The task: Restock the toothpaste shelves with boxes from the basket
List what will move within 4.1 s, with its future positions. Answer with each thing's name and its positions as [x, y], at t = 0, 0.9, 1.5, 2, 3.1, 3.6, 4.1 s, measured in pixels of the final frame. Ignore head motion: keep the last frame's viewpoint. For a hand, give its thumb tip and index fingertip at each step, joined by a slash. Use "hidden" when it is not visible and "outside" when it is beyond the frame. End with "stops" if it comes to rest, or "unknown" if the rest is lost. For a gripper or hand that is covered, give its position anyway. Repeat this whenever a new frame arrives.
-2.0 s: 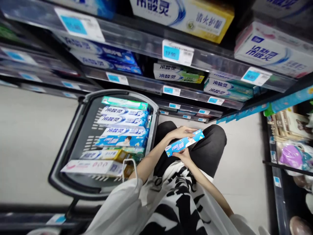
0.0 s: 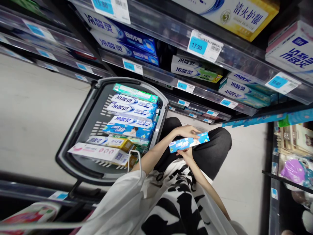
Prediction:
blue and white toothpaste box: [189, 142] [193, 140] [200, 128] [205, 126] [197, 129] [207, 135] [215, 136]
left hand: [198, 139]/[201, 135] [196, 144]/[203, 132] [199, 138]/[205, 129] [195, 124]/[196, 115] [201, 126]/[200, 119] [202, 136]/[205, 126] [200, 134]/[203, 125]
right hand: [176, 150]/[180, 149] [181, 146]/[183, 146] [194, 140]/[204, 136] [213, 138]/[220, 132] [188, 141]/[193, 135] [201, 140]/[202, 136] [208, 135]/[211, 131]

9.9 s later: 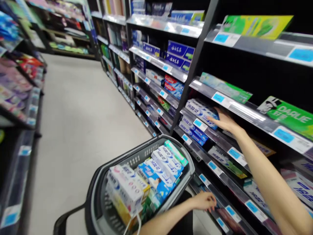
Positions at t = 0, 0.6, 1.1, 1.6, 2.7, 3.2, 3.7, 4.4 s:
blue and white toothpaste box: [165, 164] [163, 165] [181, 196] outside outside outside outside outside
left hand: [215, 207]/[215, 207] [209, 208]/[208, 209] unknown
right hand: [207, 117]/[211, 109] [167, 180]/[171, 168] unknown

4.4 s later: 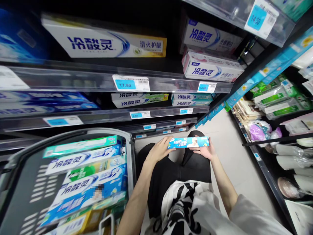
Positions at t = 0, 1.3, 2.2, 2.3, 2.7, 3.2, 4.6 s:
blue and white toothpaste box: [188, 143] [187, 143] [166, 159] [164, 150] [177, 147] [174, 143] [172, 157]
right hand: [208, 135]/[194, 136] [206, 141]/[194, 137] [172, 155]/[167, 145] [172, 151]/[170, 141] [187, 149]/[186, 140] [180, 158]/[181, 146] [171, 162]/[168, 162]

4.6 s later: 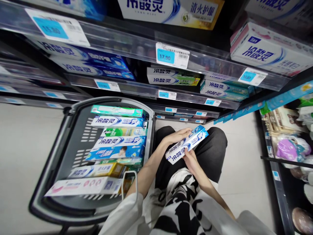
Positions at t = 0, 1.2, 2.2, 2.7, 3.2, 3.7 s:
blue and white toothpaste box: [186, 144] [185, 133] [186, 141] [187, 141] [187, 141] [194, 138]
left hand: [192, 133]/[195, 134] [184, 120]/[181, 117] [193, 132]/[195, 125] [193, 133]/[195, 124] [193, 132]/[194, 123] [188, 131]/[192, 123]
right hand: [185, 149]/[181, 148] [195, 140]/[185, 146] [174, 152]/[180, 146] [176, 155]/[181, 146] [178, 155]/[181, 146] [194, 146]/[184, 146]

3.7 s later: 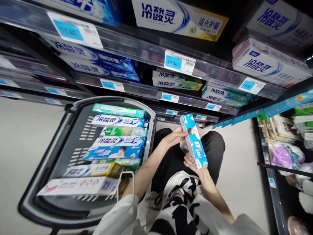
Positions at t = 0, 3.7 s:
blue and white toothpaste box: [194, 141] outside
right hand: [194, 149]/[184, 148] outside

